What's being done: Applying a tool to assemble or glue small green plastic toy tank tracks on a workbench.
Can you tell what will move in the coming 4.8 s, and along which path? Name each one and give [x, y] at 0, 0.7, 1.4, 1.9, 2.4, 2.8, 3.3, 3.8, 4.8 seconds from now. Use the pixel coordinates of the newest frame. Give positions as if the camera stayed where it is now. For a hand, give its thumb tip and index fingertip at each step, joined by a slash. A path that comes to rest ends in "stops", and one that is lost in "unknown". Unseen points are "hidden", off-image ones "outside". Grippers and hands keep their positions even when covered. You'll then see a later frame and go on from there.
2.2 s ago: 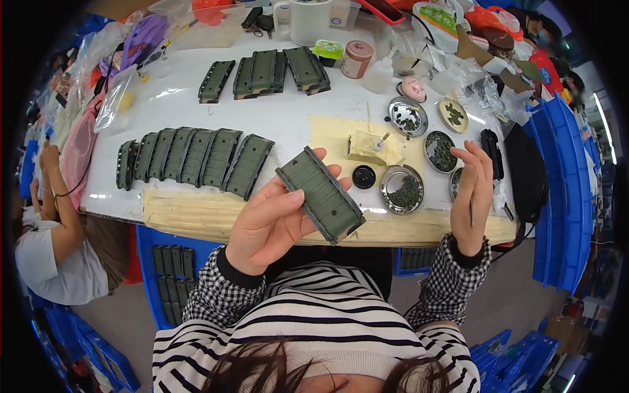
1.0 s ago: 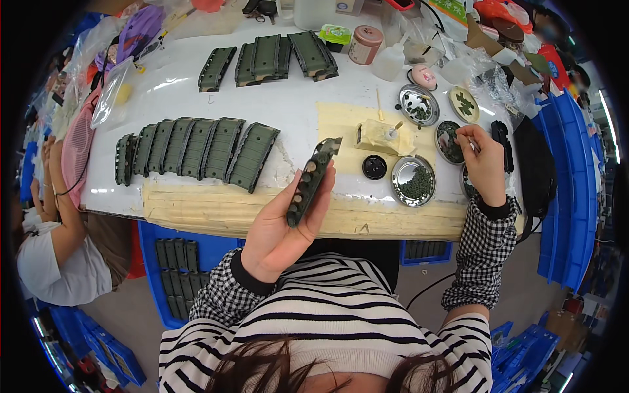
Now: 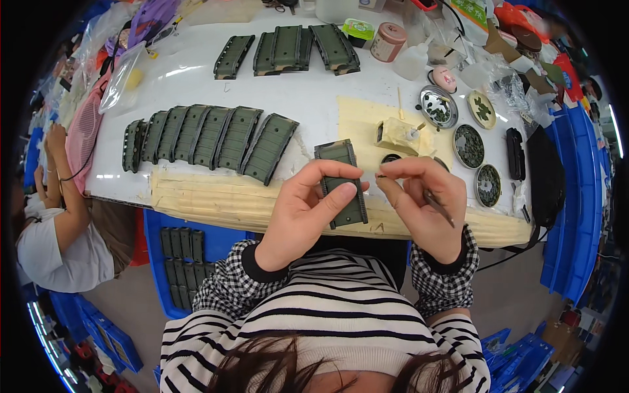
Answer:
green toy tank chassis: [341, 183] [340, 189] [352, 190] [355, 197] [354, 198] [346, 198] [353, 203] [345, 208] [343, 202]
metal tweezers: [437, 205] [388, 259] [408, 223] [391, 232] [442, 235] [502, 195] [492, 211] [394, 253] [385, 241]
left hand: [353, 190]/[360, 170] [343, 183]/[342, 197] [352, 203]/[345, 142] [355, 211]/[354, 154] [351, 212]/[347, 151] [348, 205]/[336, 143] [355, 202]/[366, 202] [340, 186]/[347, 201] [351, 211]/[329, 141]
right hand: [387, 187]/[386, 171] [378, 213]/[361, 185] [391, 178]/[395, 164] [391, 190]/[389, 169] [428, 188]/[436, 173] [490, 185]/[495, 183] [469, 190]/[476, 188] [361, 209]/[362, 189] [363, 187]/[366, 174]

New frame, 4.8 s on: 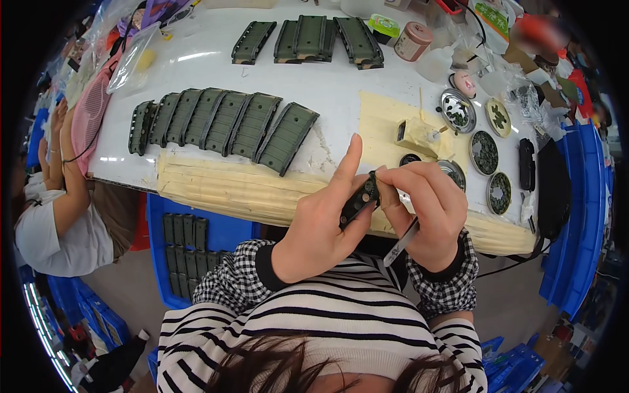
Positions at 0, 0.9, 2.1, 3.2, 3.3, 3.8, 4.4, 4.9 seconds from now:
green toy tank chassis: [361, 199] [366, 201] [362, 213] [364, 191] [366, 189] [364, 196] [361, 196] [358, 193]
metal tweezers: [402, 242] [392, 257] [480, 210] [473, 174] [449, 164] [468, 210] [482, 203] [460, 184]
thin glue applicator stick: [442, 130] [442, 130] [429, 164] [446, 133] [438, 131] [422, 168] [437, 161] [440, 128]
left hand: [367, 209]/[352, 135] [361, 213]/[360, 143] [355, 176]/[389, 167] [340, 156]/[370, 146] [349, 168]/[366, 142] [380, 210]/[368, 152] [378, 209]/[364, 151] [374, 207]/[359, 148]
right hand: [383, 185]/[389, 172] [382, 200]/[384, 179] [441, 166]/[432, 158] [458, 135]/[461, 132] [444, 136]/[449, 130] [439, 166]/[424, 163] [449, 159]/[443, 150] [445, 144]/[451, 128]

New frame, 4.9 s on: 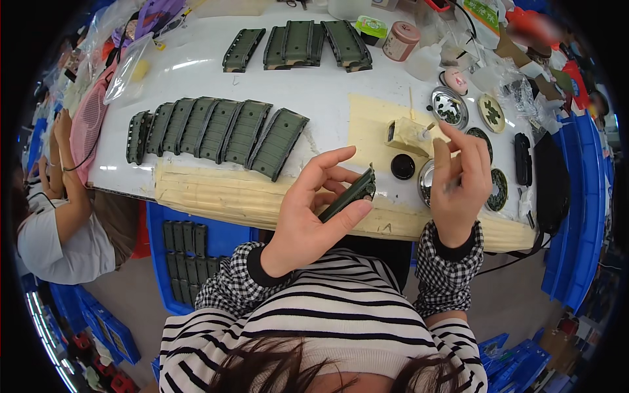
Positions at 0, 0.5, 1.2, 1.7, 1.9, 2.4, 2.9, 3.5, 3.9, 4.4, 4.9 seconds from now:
green toy tank chassis: [350, 196] [350, 198] [188, 129] [139, 136] stops
green toy tank chassis: [243, 49] [243, 49] [243, 49] [243, 49] [246, 48] [172, 54] [320, 169] [343, 187] [346, 191] [367, 196] [370, 192]
metal tweezers: [453, 183] [419, 234] [468, 223] [487, 232] [475, 227] [481, 204] [476, 195] [479, 192] [476, 191] [472, 210] [456, 216]
left hand: [366, 208]/[350, 151] [368, 210]/[349, 151] [214, 126]/[175, 104] [181, 86]/[162, 71] [244, 45]/[230, 19] [143, 77]/[179, 42] [340, 193]/[317, 122] [344, 186]/[354, 190] [348, 189]/[356, 198] [375, 189]/[383, 200] [367, 172]/[384, 188]
right hand: [437, 143]/[442, 127] [383, 195]/[382, 178] [441, 187]/[438, 179] [483, 199]/[450, 183] [532, 246]/[458, 191] [458, 192]/[457, 184] [453, 183]/[453, 177] [458, 179]/[453, 174] [455, 178]/[451, 175] [440, 196]/[434, 187] [415, 210]/[411, 187]

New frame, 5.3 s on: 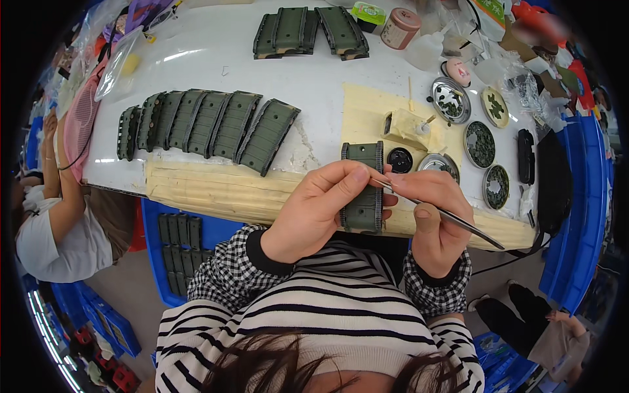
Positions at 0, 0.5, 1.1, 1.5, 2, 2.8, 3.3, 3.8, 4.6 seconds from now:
green toy tank chassis: [362, 188] [363, 191] [326, 165] [320, 171] [326, 172] [326, 173] [328, 175] stops
metal tweezers: [442, 212] [440, 215] [449, 184] [447, 183] [440, 228] [434, 227] [429, 236] [423, 244] [421, 251]
left hand: [358, 170]/[380, 182] [356, 171]/[384, 185] [338, 171]/[332, 128] [330, 168]/[328, 136] [328, 162]/[331, 139] [329, 161]/[331, 141] [332, 161]/[333, 148] [330, 164]/[331, 144] [331, 167]/[332, 144]
right hand: [406, 205]/[398, 182] [406, 205]/[397, 185] [419, 166]/[415, 163] [419, 166]/[415, 163] [402, 214]/[392, 201] [396, 210]/[385, 197] [390, 214]/[385, 201] [390, 225]/[385, 206] [385, 226]/[385, 209]

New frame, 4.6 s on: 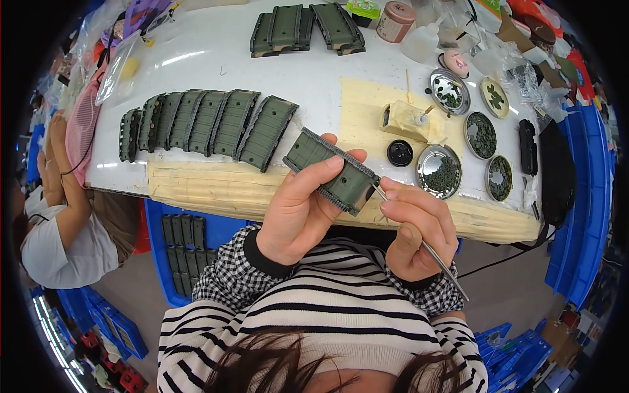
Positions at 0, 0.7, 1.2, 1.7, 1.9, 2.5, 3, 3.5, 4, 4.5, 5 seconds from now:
green toy tank chassis: [331, 170] [333, 172] [330, 170] [349, 183] [357, 186] [363, 198] [361, 200] [363, 200] [338, 156] [329, 142] [347, 146]
metal tweezers: [424, 243] [427, 243] [477, 180] [475, 178] [485, 192] [417, 250] [401, 260] [400, 260] [454, 179] [464, 189] [435, 223]
left hand: [330, 161]/[331, 138] [332, 161]/[334, 138] [341, 176]/[335, 136] [345, 169]/[354, 176] [358, 173]/[363, 188] [361, 170]/[359, 193] [359, 171]/[358, 194] [361, 173]/[360, 197] [339, 164]/[330, 103] [320, 140]/[309, 98] [335, 142]/[331, 105]
right hand: [386, 218]/[385, 201] [392, 225]/[392, 203] [457, 161]/[453, 159] [455, 158]/[450, 156] [463, 170]/[446, 168] [382, 233]/[378, 208] [380, 227]/[372, 214] [377, 231]/[371, 215] [426, 161]/[419, 159] [437, 164]/[429, 162] [401, 205]/[389, 190]

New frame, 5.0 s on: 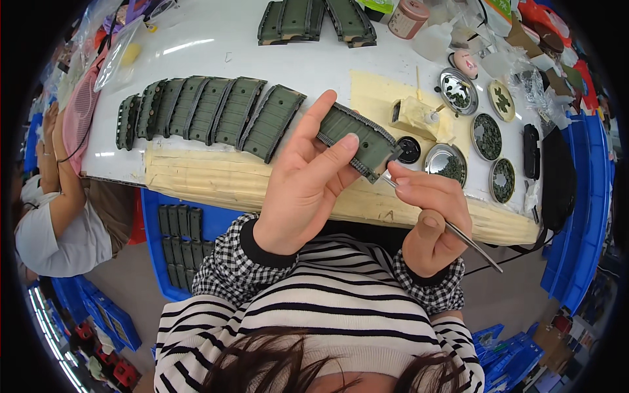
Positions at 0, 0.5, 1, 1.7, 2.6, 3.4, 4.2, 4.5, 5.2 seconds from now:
green toy tank chassis: [357, 140] [356, 140] [355, 141] [354, 141] [366, 143] [374, 203] [351, 207] [356, 210] [356, 205]
metal tweezers: [444, 223] [441, 218] [430, 230] [432, 224] [431, 186] [442, 230] [437, 281] [434, 279] [433, 269]
left hand: [346, 135]/[341, 97] [346, 137]/[337, 98] [346, 138]/[339, 97] [346, 138]/[333, 89] [324, 102]/[373, 128] [344, 240]/[342, 176] [343, 211]/[370, 183] [340, 214]/[375, 186] [333, 212]/[371, 184]
right hand: [411, 203]/[399, 187] [407, 198]/[397, 182] [387, 207]/[387, 188] [409, 225]/[401, 187] [389, 154]/[412, 151] [393, 209]/[423, 202] [398, 267]/[409, 246] [397, 263]/[404, 241] [395, 255]/[400, 229]

